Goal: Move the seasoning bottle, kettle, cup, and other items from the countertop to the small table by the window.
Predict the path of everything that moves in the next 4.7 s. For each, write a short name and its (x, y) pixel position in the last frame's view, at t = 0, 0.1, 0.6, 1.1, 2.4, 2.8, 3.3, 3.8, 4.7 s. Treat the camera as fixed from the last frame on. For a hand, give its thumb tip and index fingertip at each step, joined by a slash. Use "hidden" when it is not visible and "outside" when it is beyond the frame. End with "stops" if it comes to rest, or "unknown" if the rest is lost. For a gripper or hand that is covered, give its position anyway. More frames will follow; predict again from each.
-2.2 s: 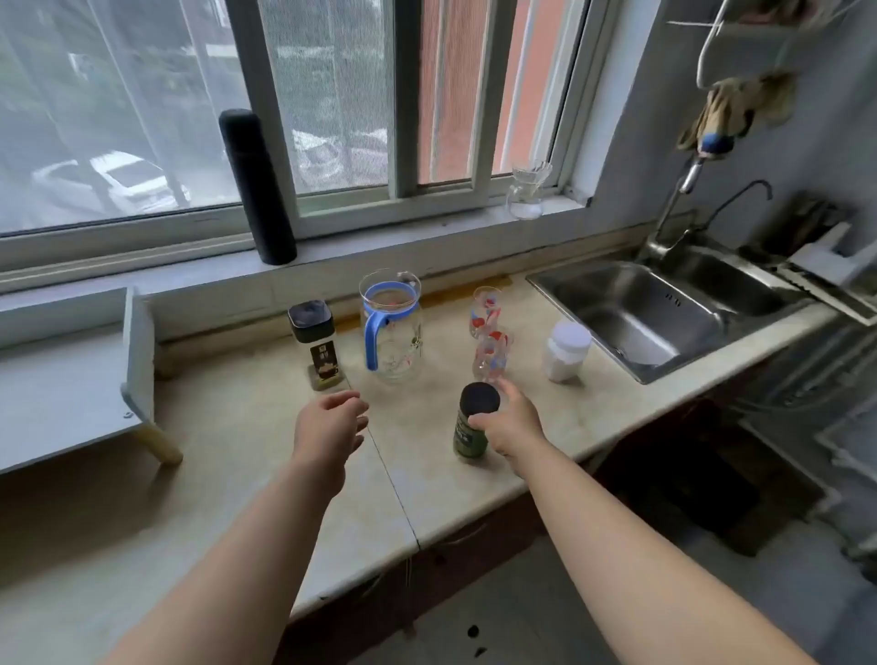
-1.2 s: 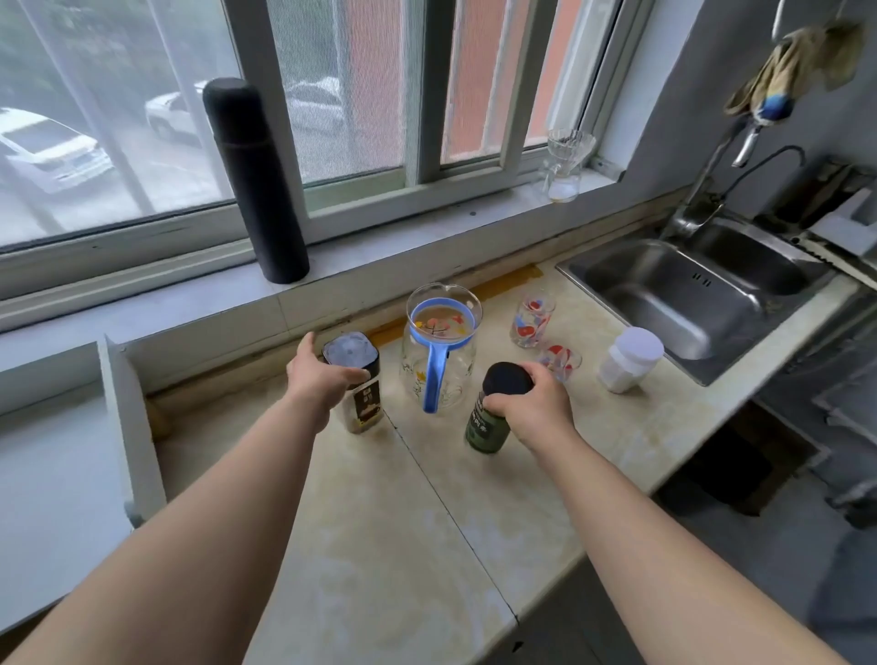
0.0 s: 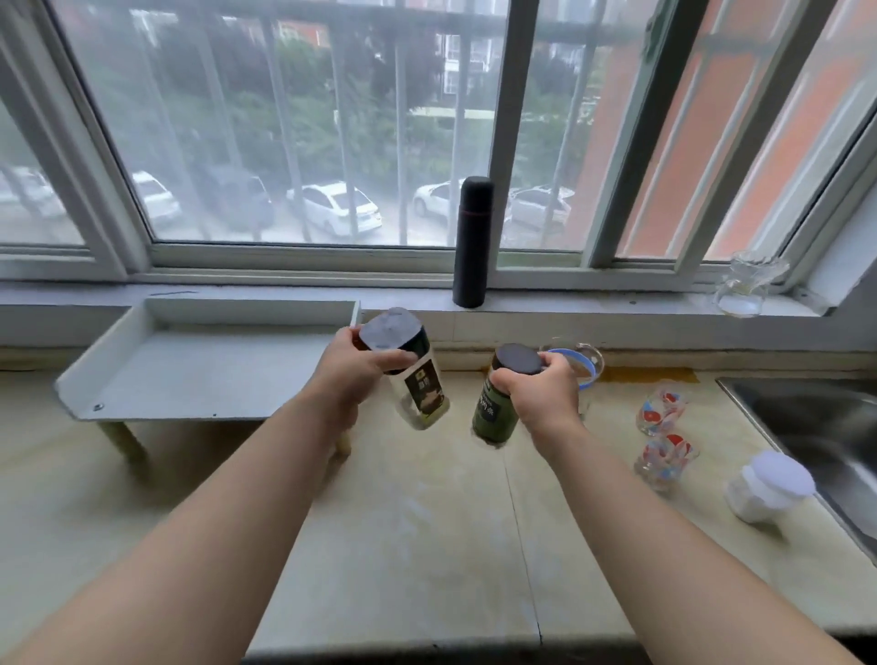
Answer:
square seasoning jar with black lid: (408, 370) (371, 350) (169, 323) (107, 313) (141, 302) stops
round green-label spice jar: (503, 396) (477, 372) (309, 319) (222, 309) (194, 303) stops
glass pitcher with blue handle: (578, 373) (578, 373) (578, 373) (578, 373) (578, 373) (578, 373) (578, 373) (578, 373) (551, 394)
left hand: (416, 356)/(388, 332) (378, 337)/(349, 314) (178, 313)/(151, 289) (115, 309)/(112, 282) (131, 313)/(133, 271) (97, 269)/(82, 252) (267, 294)/(268, 282) (505, 392)/(501, 377) (575, 409)/(567, 415)
right hand: (491, 372)/(525, 355) (464, 349)/(499, 330) (280, 292)/(316, 274) (191, 289)/(216, 269) (164, 297)/(188, 278) (192, 294)/(237, 280) (341, 311)/(380, 295) (565, 404)/(602, 388) (684, 473)/(713, 474)

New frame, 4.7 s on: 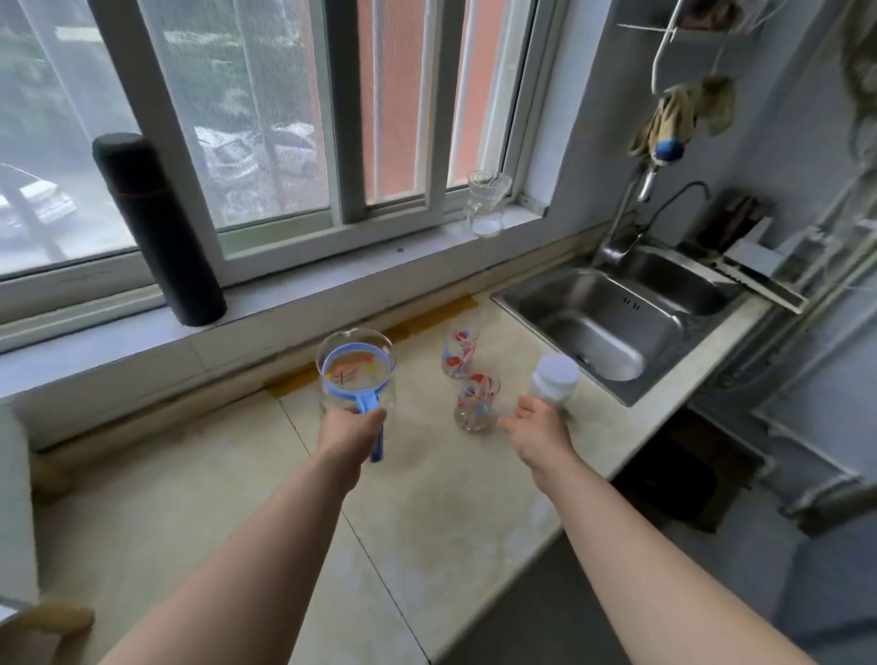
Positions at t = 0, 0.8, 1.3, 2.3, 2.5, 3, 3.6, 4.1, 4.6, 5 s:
glass pitcher with blue handle: (356, 384) (374, 421) (403, 411) (400, 396) (383, 386) (197, 397) outside outside outside outside
white lidded jar: (552, 383) (551, 377) (541, 381) (544, 377) (521, 362) (364, 358) outside outside outside outside
left hand: (382, 409)/(377, 416) (438, 419)/(458, 423) (476, 405)/(489, 411) (464, 397)/(484, 408) (447, 398)/(471, 412) (196, 429)/(243, 446) outside outside outside outside
right hand: (499, 424)/(519, 407) (554, 395)/(562, 364) (550, 389)/(561, 351) (558, 378)/(565, 334) (539, 364)/(543, 315) (361, 376)/(370, 295) outside outside outside outside

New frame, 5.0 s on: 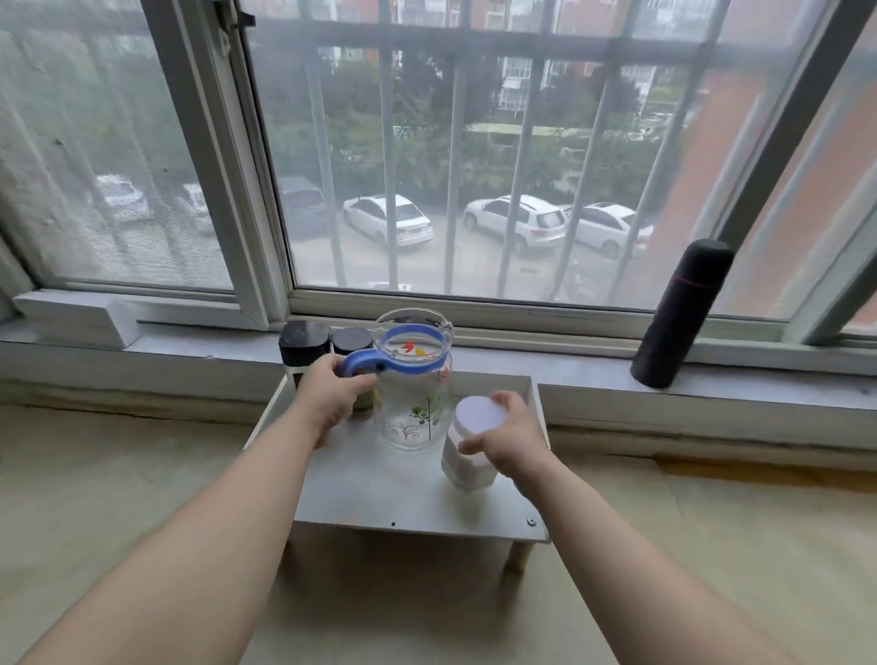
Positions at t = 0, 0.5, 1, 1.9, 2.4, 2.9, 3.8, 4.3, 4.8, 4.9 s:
white lidded jar: (473, 443) (419, 459) (403, 455) (391, 453) stops
drinking glass with red and blue pattern: outside outside outside outside outside outside outside outside (862, 555) (847, 535)
left hand: (379, 375)/(367, 367) (346, 391)/(337, 384) (359, 477)/(372, 456) (490, 496)/(501, 503) (846, 601)/(872, 619) outside outside outside outside/(845, 527) outside/(832, 509)
right hand: (461, 447)/(490, 393) (391, 459)/(439, 414) (425, 447)/(412, 446) (561, 494)/(561, 497) outside outside outside outside outside outside

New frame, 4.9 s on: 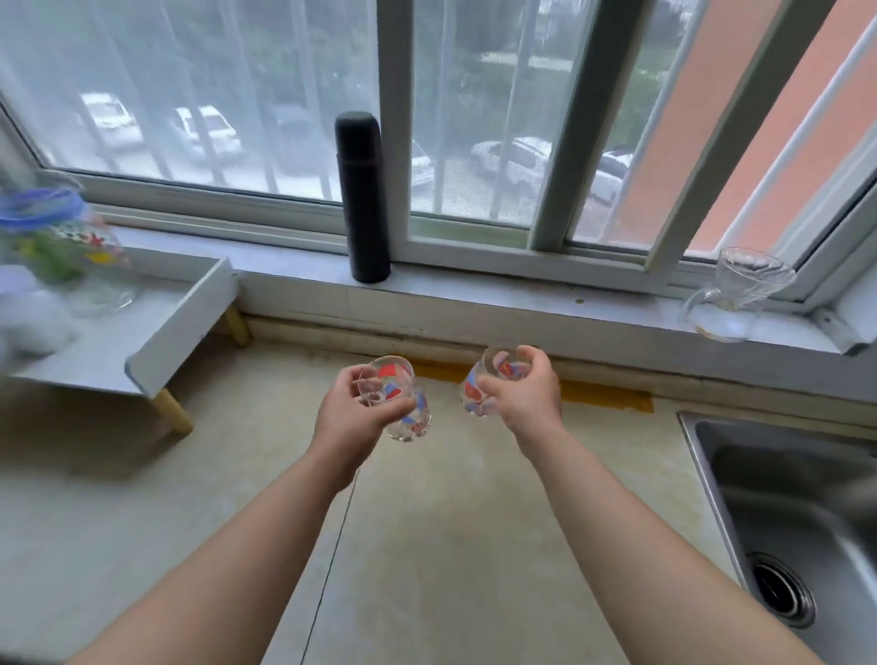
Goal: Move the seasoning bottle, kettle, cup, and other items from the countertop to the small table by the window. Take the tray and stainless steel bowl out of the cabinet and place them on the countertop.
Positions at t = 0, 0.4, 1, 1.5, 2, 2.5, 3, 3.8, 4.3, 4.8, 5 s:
drinking glass with red and blue pattern: (396, 398) (208, 307) (104, 298) (118, 306) (135, 305) (161, 302) (151, 293) (142, 299) stops
drinking glass with red and blue pattern: (493, 380) (342, 295) (170, 245) (171, 262) (183, 269) (180, 260) (180, 260) (180, 260) (180, 260) (180, 260) hidden
left hand: (414, 406)/(381, 372) (209, 303)/(163, 277) (88, 295)/(68, 262) (97, 301)/(88, 271) (116, 298)/(109, 269) (143, 297)/(135, 272) (127, 275)/(109, 244) (195, 377)/(209, 364) (207, 645)/(230, 622) outside outside
right hand: (480, 380)/(514, 348) (316, 294)/(363, 257) (134, 245)/(183, 205) (136, 260)/(183, 228) (156, 265)/(194, 233) (188, 274)/(221, 243) (219, 291)/(239, 264) (317, 414)/(343, 386) outside/(407, 647) outside outside

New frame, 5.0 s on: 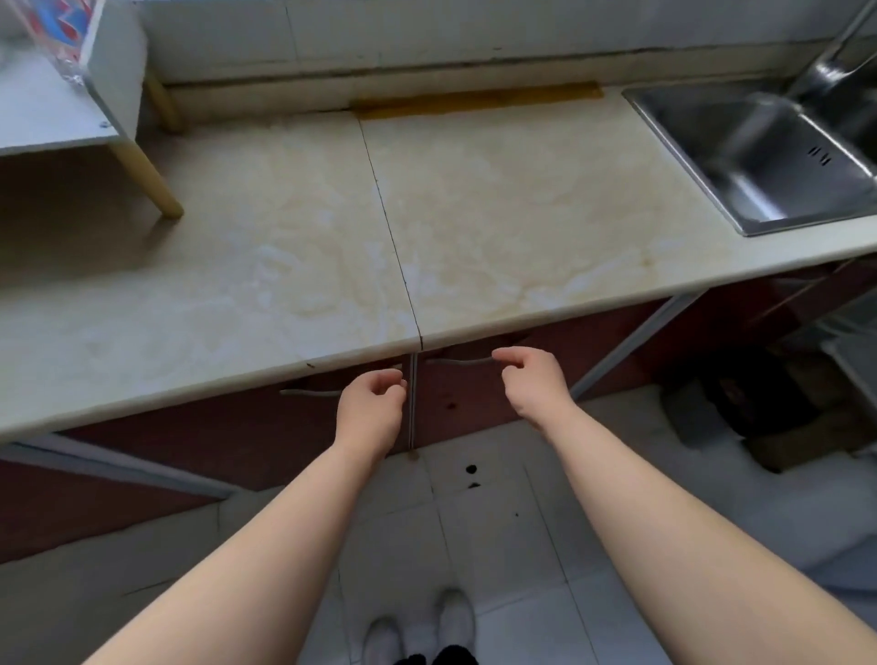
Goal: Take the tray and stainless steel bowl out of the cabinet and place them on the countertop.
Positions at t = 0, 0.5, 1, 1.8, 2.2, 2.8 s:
dark red cabinet door: (500, 384) (500, 381) (531, 402) (636, 478) (715, 491) (756, 464)
left hand: (400, 391)/(408, 373) (383, 399)/(376, 365) (437, 410)/(445, 401) (649, 490)/(655, 482) (717, 448)/(724, 430) (760, 417)/(758, 400)
right hand: (514, 371)/(494, 352) (490, 387)/(477, 354) (521, 411)/(503, 403) (658, 487)/(651, 476) (772, 506)/(772, 510) (869, 472)/(868, 492)

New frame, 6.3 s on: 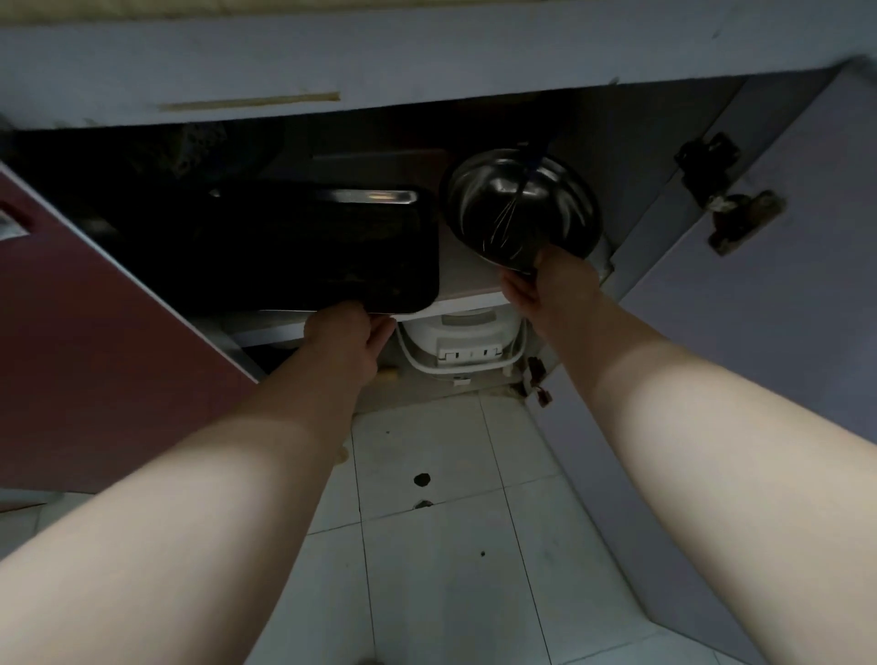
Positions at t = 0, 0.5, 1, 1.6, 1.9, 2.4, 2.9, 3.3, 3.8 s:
rectangular steel tray: hidden (378, 330) (450, 518) hidden hidden hidden hidden hidden hidden
stainless steel bowl: (521, 210) (576, 263) (634, 366) hidden hidden hidden hidden hidden outside
whisk with blue handle: (518, 199) (564, 227) (606, 296) hidden hidden hidden hidden hidden outside
right hand: (528, 247)/(523, 242) (613, 308)/(595, 309) (682, 434)/(654, 432) unknown

